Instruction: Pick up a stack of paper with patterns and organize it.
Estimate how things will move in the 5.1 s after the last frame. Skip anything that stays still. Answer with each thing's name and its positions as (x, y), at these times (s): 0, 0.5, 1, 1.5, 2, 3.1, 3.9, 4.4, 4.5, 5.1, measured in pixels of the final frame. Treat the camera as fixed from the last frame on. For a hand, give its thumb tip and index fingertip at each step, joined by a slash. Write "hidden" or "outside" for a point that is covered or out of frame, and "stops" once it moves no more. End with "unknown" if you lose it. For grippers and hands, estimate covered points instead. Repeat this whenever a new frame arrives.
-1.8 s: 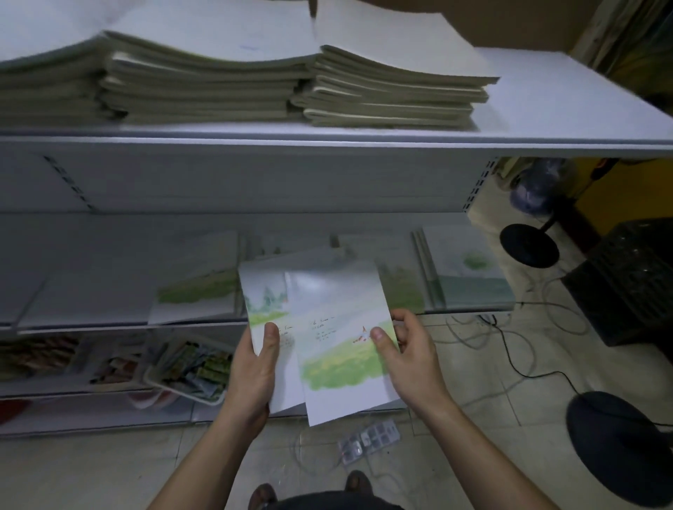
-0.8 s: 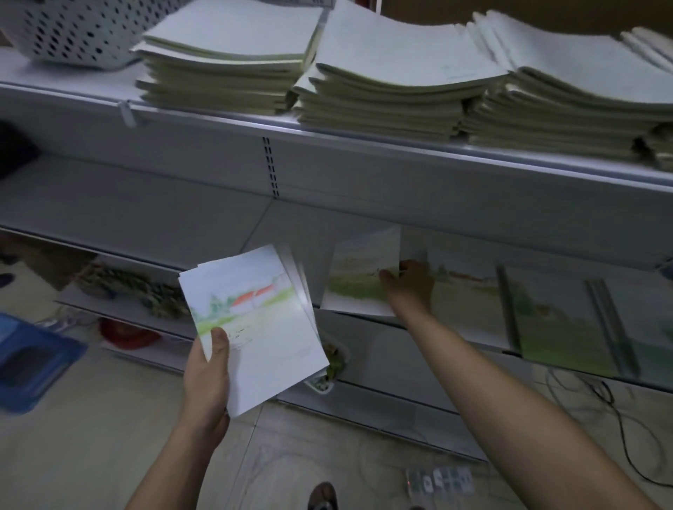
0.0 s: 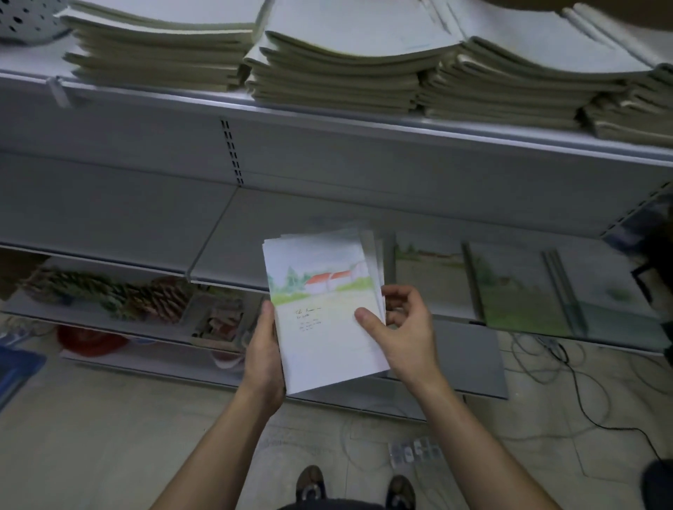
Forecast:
paper with red-roofed house pattern: (326, 312) (435, 286) (432, 270) (447, 273) stops
paper with trees and meadow pattern: hidden (334, 310) (345, 303) (379, 311) (462, 310) (512, 287) stops
paper with teal lake pattern: hidden hidden hidden hidden (418, 288) (489, 304) (609, 291) (622, 298) stops
paper with green field pattern: hidden hidden hidden hidden hidden hidden (562, 304) (548, 302) (530, 300) (372, 254)
left hand: (269, 303)/(308, 300) (316, 299)/(329, 295) (330, 302)/(337, 301) (370, 306)/(375, 305) (433, 301)/(426, 287) (484, 311)/(467, 298) (505, 297)/(501, 288) (488, 296)/(494, 288) (475, 295)/(480, 286) (310, 277)/(303, 264)
right hand: (358, 312)/(380, 292) (472, 288)/(481, 276) (457, 269)/(465, 272) (439, 317)/(455, 301) (534, 312)/(536, 304) (537, 321)/(549, 309) (658, 303)/(663, 306) (577, 321)/(567, 313) (545, 324)/(539, 309) (393, 269)/(395, 261)

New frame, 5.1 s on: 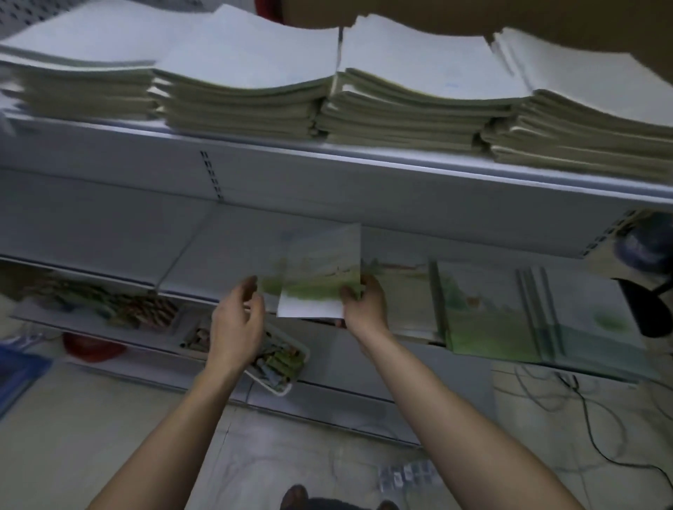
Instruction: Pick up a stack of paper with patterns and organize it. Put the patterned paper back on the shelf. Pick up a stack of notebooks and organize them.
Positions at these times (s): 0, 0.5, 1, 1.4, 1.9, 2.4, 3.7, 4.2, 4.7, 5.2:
paper with green field pattern: (321, 271) (299, 272) (326, 280) stops
left hand: (257, 293)/(255, 280) (230, 318)/(234, 296) (85, 315)/(72, 292) outside outside outside outside outside outside outside
right hand: (346, 286)/(351, 278) (310, 284)/(329, 285) (192, 289)/(202, 252) outside outside outside outside outside outside outside

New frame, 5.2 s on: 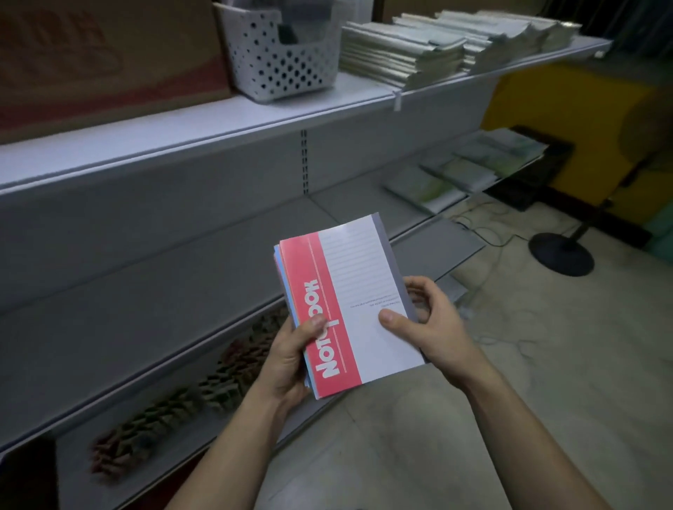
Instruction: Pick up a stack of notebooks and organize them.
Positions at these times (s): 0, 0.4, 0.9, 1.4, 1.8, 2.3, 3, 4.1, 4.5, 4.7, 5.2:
red-striped notebook: (350, 305) (409, 258) (406, 213) (372, 227) (351, 217) (322, 238) (322, 235) (322, 235) (322, 235) (322, 235) hidden
yellow-striped notebook: hidden hidden (389, 234) (342, 227) (325, 268) (295, 275) (297, 264) (248, 267) (225, 279) (232, 268) (212, 246)
red-striped notebook: hidden hidden hidden hidden hidden hidden hidden (207, 359) (178, 348) (199, 327) (316, 229)
stack of assorted notebooks: (342, 313) (394, 269) (390, 226) (353, 246) (310, 287) (281, 295) (283, 287) (205, 370) (173, 361) (192, 340) (268, 298)
left hand: (339, 325)/(338, 304) (397, 263)/(385, 261) (400, 217)/(387, 229) (365, 232)/(342, 248) (314, 281)/(297, 285) (284, 289)/(269, 292) (274, 278)/(264, 285) (195, 391)/(194, 378) (153, 381)/(155, 367) (170, 356)/(175, 349) (262, 289)/(252, 296)
right hand: (381, 314)/(395, 285) (431, 259)/(443, 254) (429, 209)/(434, 209) (393, 215)/(399, 212) (370, 212)/(374, 205) (336, 229)/(344, 233) (317, 251)/(319, 246) (262, 256)/(265, 259) (240, 271)/(255, 273) (239, 252)/(248, 253) (333, 222)/(334, 219)

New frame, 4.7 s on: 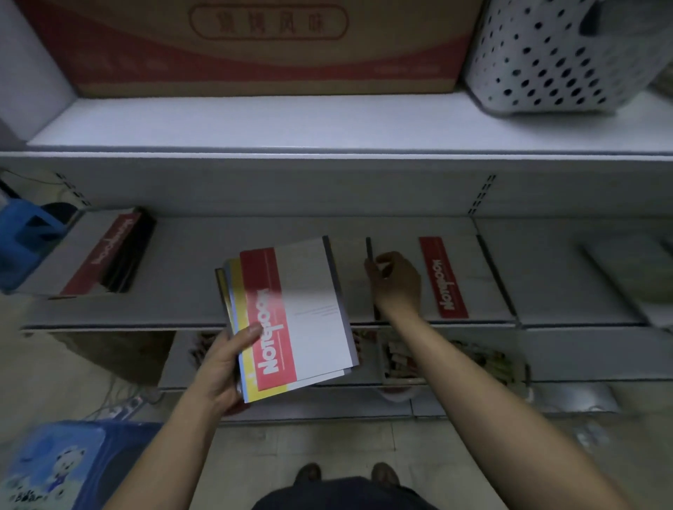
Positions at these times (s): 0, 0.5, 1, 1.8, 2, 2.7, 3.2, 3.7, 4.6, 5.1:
yellow-striped notebook: (352, 276) (344, 250) (344, 250) hidden hidden hidden hidden hidden hidden hidden
red-striped notebook: (298, 312) (463, 270) (463, 277) stops
yellow-striped notebook: hidden (381, 315) (396, 310) (360, 267) (345, 271) (335, 274) (335, 274) (335, 274) (335, 274) hidden
blue-striped notebook: hidden hidden hidden (291, 324) (254, 328) (251, 309) (223, 310) (231, 281) (224, 270) (224, 270)
yellow-striped notebook: hidden hidden hidden hidden hidden hidden (167, 318) (133, 349) (265, 302) (347, 274)
red-striped notebook: hidden hidden hidden hidden hidden hidden hidden hidden (225, 315) (258, 310)
stack of assorted notebooks: (287, 321) (377, 318) (394, 313) (287, 326) (250, 330) (242, 313) (153, 341) (118, 356) (188, 316) (234, 314)
left hand: (262, 334)/(270, 323) (371, 317)/(358, 309) (376, 313)/(380, 309) (268, 331)/(276, 323) (229, 337)/(241, 327) (222, 328)/(242, 313) (172, 334)/(185, 320) (81, 366)/(102, 347) (189, 312)/(225, 306) (212, 314)/(230, 303)
right hand: (368, 259)/(376, 262) (490, 272)/(493, 268) (485, 268)/(500, 263) (384, 259)/(390, 258) (368, 262)/(377, 264) (275, 291)/(293, 287) (255, 292)/(258, 286) (253, 264)/(264, 254) (282, 294)/(286, 292) (360, 265)/(367, 266)

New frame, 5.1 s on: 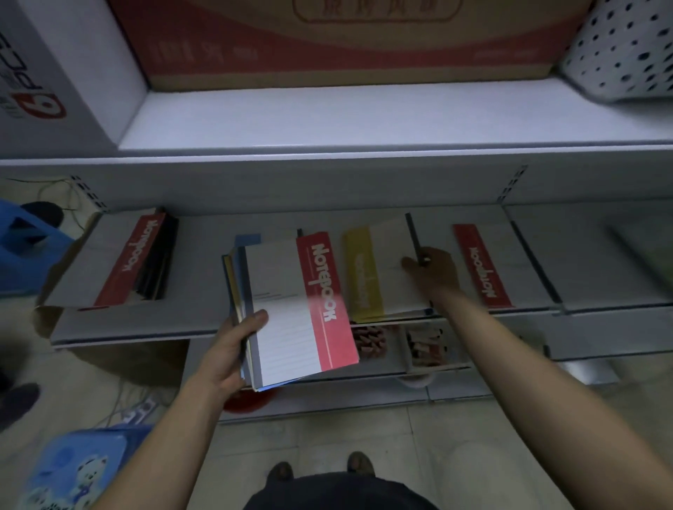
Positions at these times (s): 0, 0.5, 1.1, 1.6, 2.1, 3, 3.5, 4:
red-striped notebook: (298, 310) (312, 305) (441, 302) (489, 265) (491, 267) (506, 264) stops
blue-striped notebook: hidden hidden (373, 308) (447, 304) (444, 297) (300, 256) (268, 275) hidden
yellow-striped notebook: hidden hidden hidden hidden hidden (208, 331) (155, 339) (250, 308)
stack of assorted notebooks: (287, 318) (303, 312) (371, 311) (454, 306) (452, 300) (204, 335) (151, 344) (246, 312)
left hand: (274, 321)/(274, 306) (291, 314)/(282, 301) (380, 308)/(375, 304) (456, 310)/(446, 308) (445, 303)/(430, 295) (180, 347)/(186, 328) (117, 354)/(133, 331) (237, 316)/(240, 302)
right hand: (404, 259)/(409, 260) (408, 258)/(416, 254) (484, 291)/(484, 284) (538, 253)/(536, 254) (544, 250)/(538, 254) (328, 244)/(324, 248) (285, 261)/(294, 262) (279, 290)/(297, 283)

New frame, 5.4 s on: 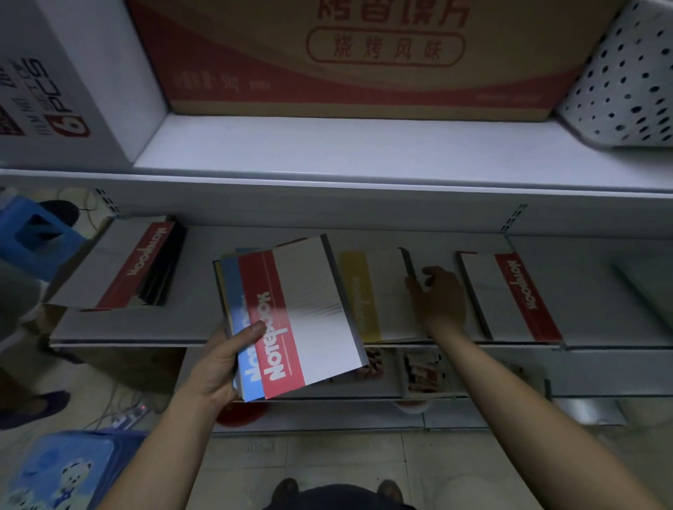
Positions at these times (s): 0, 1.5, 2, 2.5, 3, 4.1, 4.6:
red-striped notebook: (301, 315) (501, 294) (501, 294) (501, 294) (501, 294) hidden hidden
blue-striped notebook: (240, 315) (446, 333) (396, 328) (301, 294) (267, 289) stops
red-striped notebook: hidden hidden (353, 327) (217, 356) (150, 363) (498, 305) (504, 296)
stack of assorted notebooks: (284, 323) (443, 337) (348, 346) (205, 354) (138, 363) (412, 330) (434, 321)
left hand: (267, 332)/(272, 321) (434, 350)/(426, 330) (370, 345)/(353, 314) (187, 362)/(168, 342) (105, 376)/(96, 352) (381, 320)/(376, 297) (408, 315)/(390, 290)
right hand: (409, 277)/(422, 273) (500, 311)/(483, 298) (429, 318)/(435, 307) (335, 285)/(323, 280) (284, 279)/(292, 281) (535, 295)/(529, 304) (534, 281)/(543, 276)

